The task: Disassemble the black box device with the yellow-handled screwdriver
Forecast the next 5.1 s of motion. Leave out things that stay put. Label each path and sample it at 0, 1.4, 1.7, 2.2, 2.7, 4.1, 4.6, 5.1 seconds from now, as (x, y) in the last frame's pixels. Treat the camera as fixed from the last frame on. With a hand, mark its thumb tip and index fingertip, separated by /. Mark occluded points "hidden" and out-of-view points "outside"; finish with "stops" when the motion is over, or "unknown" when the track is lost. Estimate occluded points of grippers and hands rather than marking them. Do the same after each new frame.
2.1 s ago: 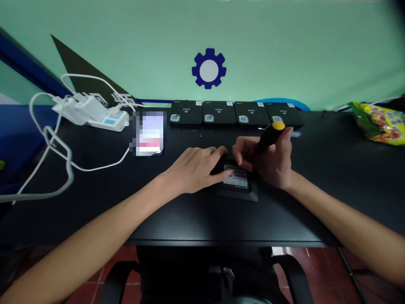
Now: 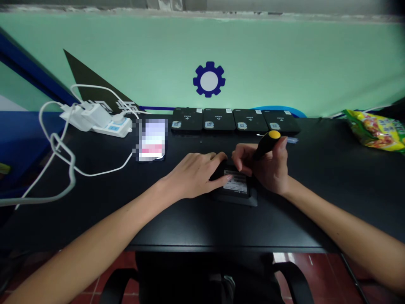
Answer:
right hand: (286, 134)/(240, 172) (287, 133)/(240, 172) (289, 133)/(240, 172) (288, 133)/(240, 172) (296, 133)/(242, 173) (300, 132)/(246, 172) (287, 135)/(245, 171) (289, 133)/(239, 170)

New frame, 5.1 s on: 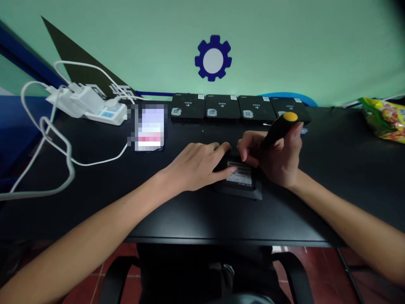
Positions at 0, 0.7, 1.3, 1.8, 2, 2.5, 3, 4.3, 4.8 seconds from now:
right hand: (310, 115)/(245, 161) (318, 116)/(245, 162) (315, 118)/(246, 162) (309, 115)/(246, 161) (301, 119)/(244, 161) (300, 119)/(244, 161) (300, 120)/(244, 161) (314, 111)/(245, 161) (301, 118)/(245, 161)

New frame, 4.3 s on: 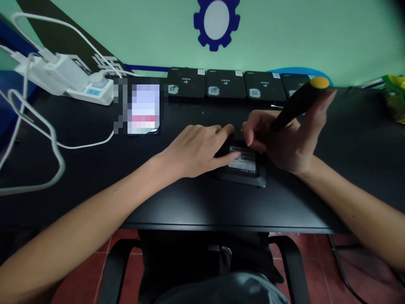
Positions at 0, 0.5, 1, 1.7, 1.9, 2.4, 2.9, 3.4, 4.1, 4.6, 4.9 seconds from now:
right hand: (357, 68)/(250, 145) (336, 80)/(250, 144) (339, 78)/(248, 145) (343, 78)/(250, 145) (338, 77)/(250, 145) (338, 83)/(250, 144) (337, 83)/(249, 145) (329, 86)/(249, 145) (334, 86)/(248, 145) (335, 85)/(248, 144) (331, 85)/(249, 145)

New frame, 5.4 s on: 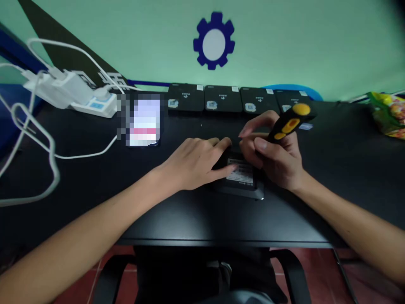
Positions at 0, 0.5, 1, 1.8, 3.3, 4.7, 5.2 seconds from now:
black and yellow screwdriver: (282, 128) (298, 126) (311, 123) (330, 106) (311, 103) (320, 103) (327, 104)
left hand: (234, 167)/(228, 148) (234, 167)/(228, 147) (236, 165)/(227, 147) (232, 161)/(227, 146) (237, 167)/(225, 145) (228, 157)/(225, 141) (228, 157)/(226, 142)
right hand: (261, 138)/(248, 140) (337, 104)/(282, 123) (361, 71)/(289, 135) (349, 67)/(309, 118) (346, 74)/(296, 110) (339, 83)/(306, 110) (347, 76)/(317, 123)

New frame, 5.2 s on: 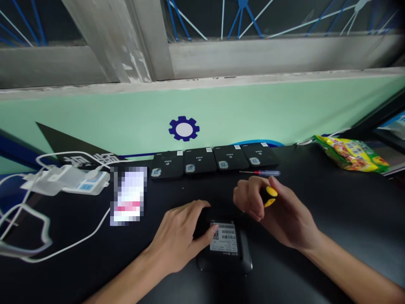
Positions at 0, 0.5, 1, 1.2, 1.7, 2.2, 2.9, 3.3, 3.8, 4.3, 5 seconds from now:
black and yellow screwdriver: (264, 198) (263, 196) (283, 192) (283, 189) (273, 196) (269, 194) (266, 196) (265, 195) (267, 195) (267, 195) (260, 198)
left hand: (213, 224)/(209, 207) (213, 224)/(210, 209) (212, 223)/(210, 207) (216, 227)/(217, 209) (221, 230)/(221, 231) (207, 215)/(212, 213) (198, 205)/(203, 200) (192, 202)/(201, 197) (191, 207)/(206, 191) (194, 208)/(208, 193) (206, 218)/(206, 200)
right hand: (270, 175)/(261, 215) (271, 170)/(259, 212) (304, 156)/(291, 212) (307, 152)/(299, 207) (284, 164)/(284, 208) (271, 171)/(277, 201) (263, 175)/(274, 203) (263, 175)/(274, 203) (263, 175)/(274, 202) (264, 175)/(275, 204) (259, 181)/(267, 198)

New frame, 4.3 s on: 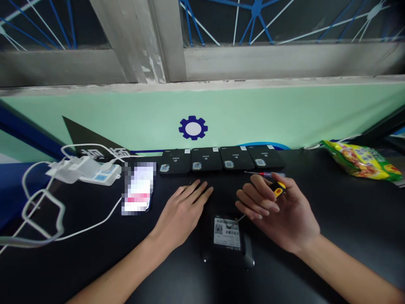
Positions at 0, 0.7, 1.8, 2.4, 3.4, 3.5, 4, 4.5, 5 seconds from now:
black and yellow screwdriver: (272, 192) (265, 193) (277, 197) (280, 207) (277, 235) (277, 236) (284, 196) (282, 196) (276, 214)
black box device with white label: (227, 236) (227, 236) (231, 247) (229, 233) (228, 234) (229, 233) (231, 225) (241, 247) (241, 248)
left hand: (200, 203)/(214, 190) (211, 212)/(211, 195) (233, 293)/(236, 212) (234, 273)/(230, 208) (233, 268)/(230, 209) (233, 269)/(230, 210) (231, 250)/(235, 210) (218, 243)/(234, 248) (234, 261)/(228, 243)
right hand: (270, 172)/(279, 200) (265, 177)/(272, 193) (285, 174)/(281, 209) (281, 181)/(277, 225) (266, 209)/(282, 268) (266, 203)/(281, 268) (292, 163)/(293, 205) (286, 168)/(296, 213) (277, 192)/(281, 231)

